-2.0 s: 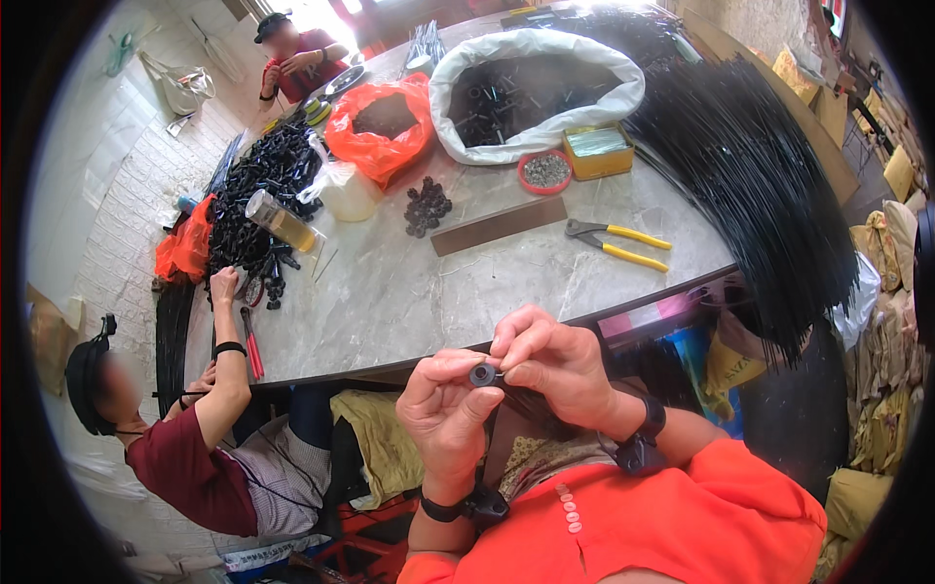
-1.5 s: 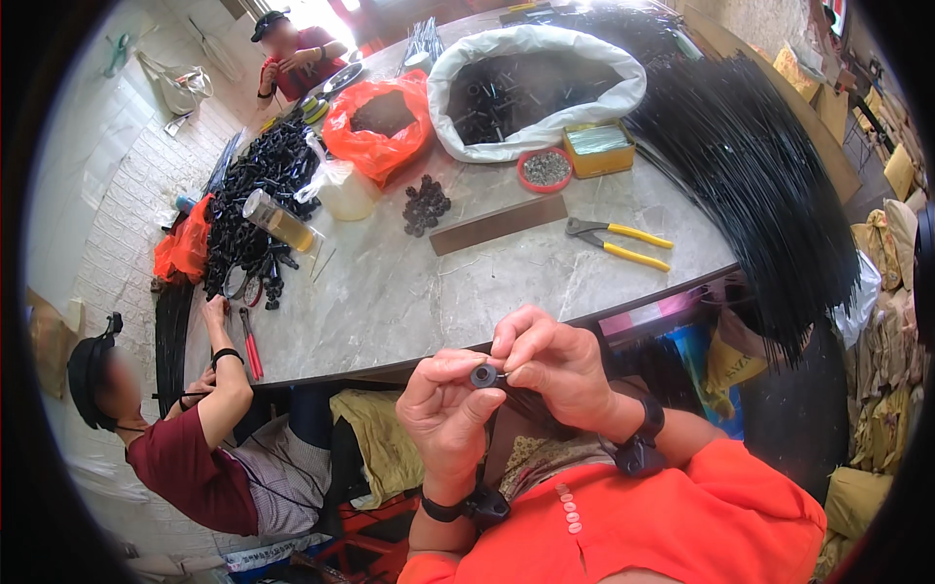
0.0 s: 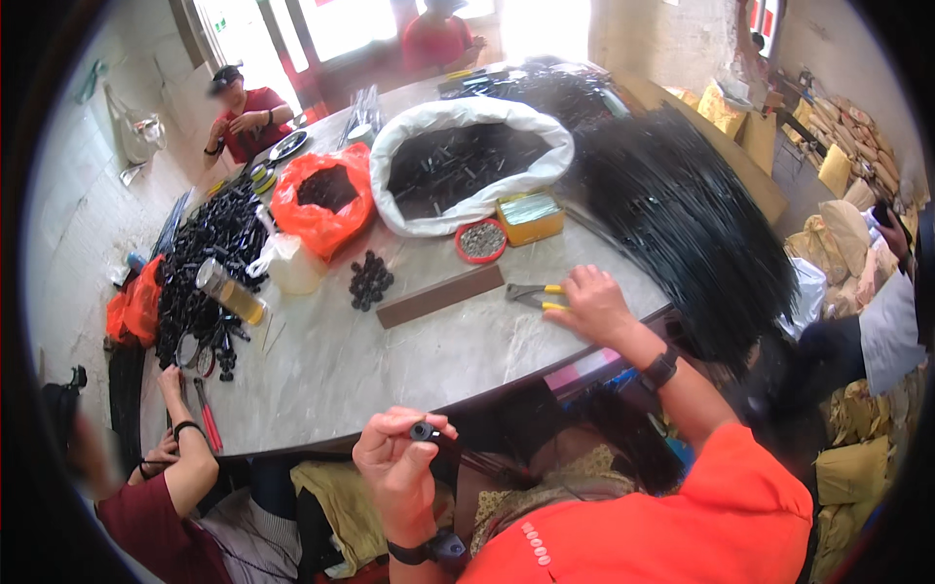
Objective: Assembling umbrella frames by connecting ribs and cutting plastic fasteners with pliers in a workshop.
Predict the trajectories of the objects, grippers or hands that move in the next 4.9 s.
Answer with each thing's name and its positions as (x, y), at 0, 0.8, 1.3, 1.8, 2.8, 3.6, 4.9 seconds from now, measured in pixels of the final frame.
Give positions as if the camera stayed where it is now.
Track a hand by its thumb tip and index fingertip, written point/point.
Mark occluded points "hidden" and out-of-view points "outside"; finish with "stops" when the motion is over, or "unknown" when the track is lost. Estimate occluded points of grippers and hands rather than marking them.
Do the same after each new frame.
yellow-handled cutting pliers: (544, 296) (560, 418) (524, 428) (509, 434) (510, 424) (498, 410) (581, 308)
black umbrella rib frame: (460, 456) (481, 457) (451, 446) (453, 450) (461, 443) (458, 440) (427, 448)
left hand: (431, 442)/(414, 419) (407, 432)/(401, 408) (434, 437)/(415, 415) (449, 443)/(428, 424) (457, 434)/(435, 416) (446, 429)/(425, 413) (479, 455)/(477, 449)
right hand: (547, 315)/(569, 290) (538, 442)/(537, 441) (565, 452)/(562, 444) (551, 455)/(556, 443) (548, 441)/(559, 432) (537, 427)/(556, 412) (541, 374)/(544, 350)

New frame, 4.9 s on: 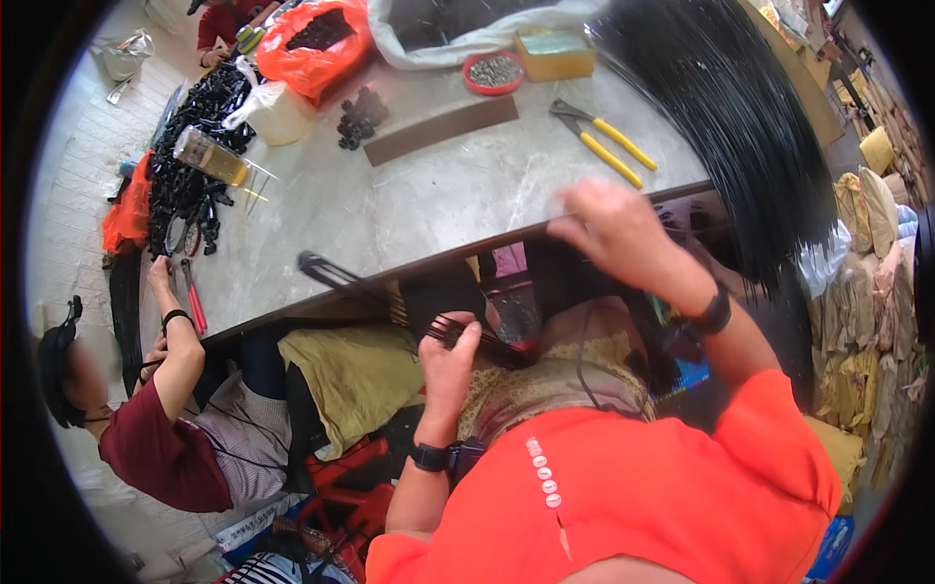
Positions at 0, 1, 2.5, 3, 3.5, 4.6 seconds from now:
black umbrella rib frame: (416, 314) (464, 316) (585, 240) (547, 233) (548, 248) (688, 285)
left hand: (475, 325)/(473, 318) (371, 352)/(360, 323) (443, 339)/(432, 328) (409, 351)/(396, 331) (500, 275)/(566, 260) (631, 374)/(639, 331)
right hand: (557, 231)/(563, 202) (623, 287)/(636, 287) outside/(594, 45) (523, 32)/(519, 72) (529, 42)/(535, 79) (804, 114)/(781, 111)

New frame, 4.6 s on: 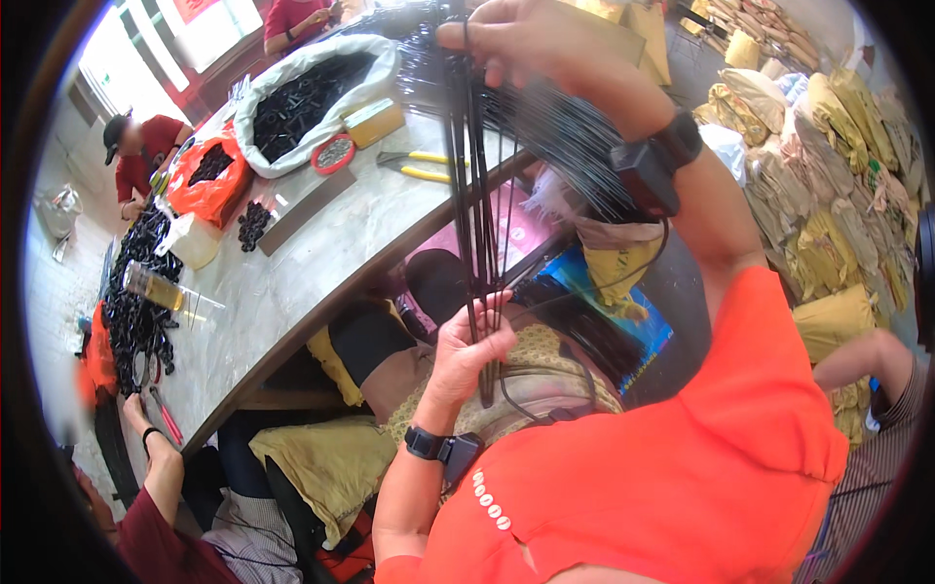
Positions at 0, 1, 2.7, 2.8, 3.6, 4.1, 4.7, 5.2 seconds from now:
black umbrella rib frame: (479, 219) (563, 276) hidden hidden hidden hidden (578, 381) (506, 286)
left hand: (508, 328)/(504, 294) (527, 377)/(532, 363) (511, 359)/(525, 350) (510, 358)/(523, 350) (295, 271)/(305, 271) (263, 280)/(273, 276) (275, 274)/(283, 269) (304, 267)/(312, 265)
right hand: (444, 46)/(464, 57) (586, 304)/(598, 307) (617, 432)/(622, 439) (614, 431)/(618, 440) (627, 382)/(637, 367) (623, 418)/(628, 411) (610, 402)/(617, 399) (516, 308)/(526, 309)

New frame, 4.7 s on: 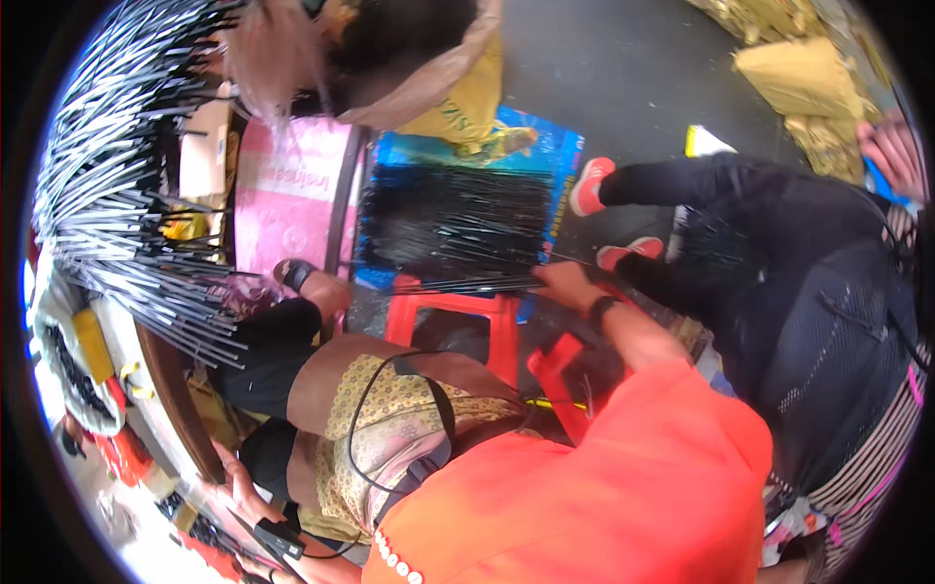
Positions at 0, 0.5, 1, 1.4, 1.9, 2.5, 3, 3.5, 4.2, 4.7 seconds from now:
black umbrella rib frame: (482, 286) (324, 271) (456, 272) hidden hidden hidden hidden hidden hidden (436, 295)
left hand: (196, 469)/(194, 447) (198, 457)/(198, 432) (202, 466)/(205, 436) (199, 475)/(203, 457) (198, 487)/(201, 474) (189, 488)/(192, 478) (192, 488)/(195, 480) (193, 490)/(194, 482) (196, 505)/(195, 493) (196, 476)/(195, 465)
right hand: (532, 292)/(540, 280) (351, 285)/(364, 272) (488, 279)/(507, 268) (497, 253)/(510, 241) (491, 251)/(495, 240) (498, 294)/(499, 284) (495, 304)/(498, 297) (490, 319)/(496, 307) (483, 312)/(487, 306) (450, 307)/(455, 310)

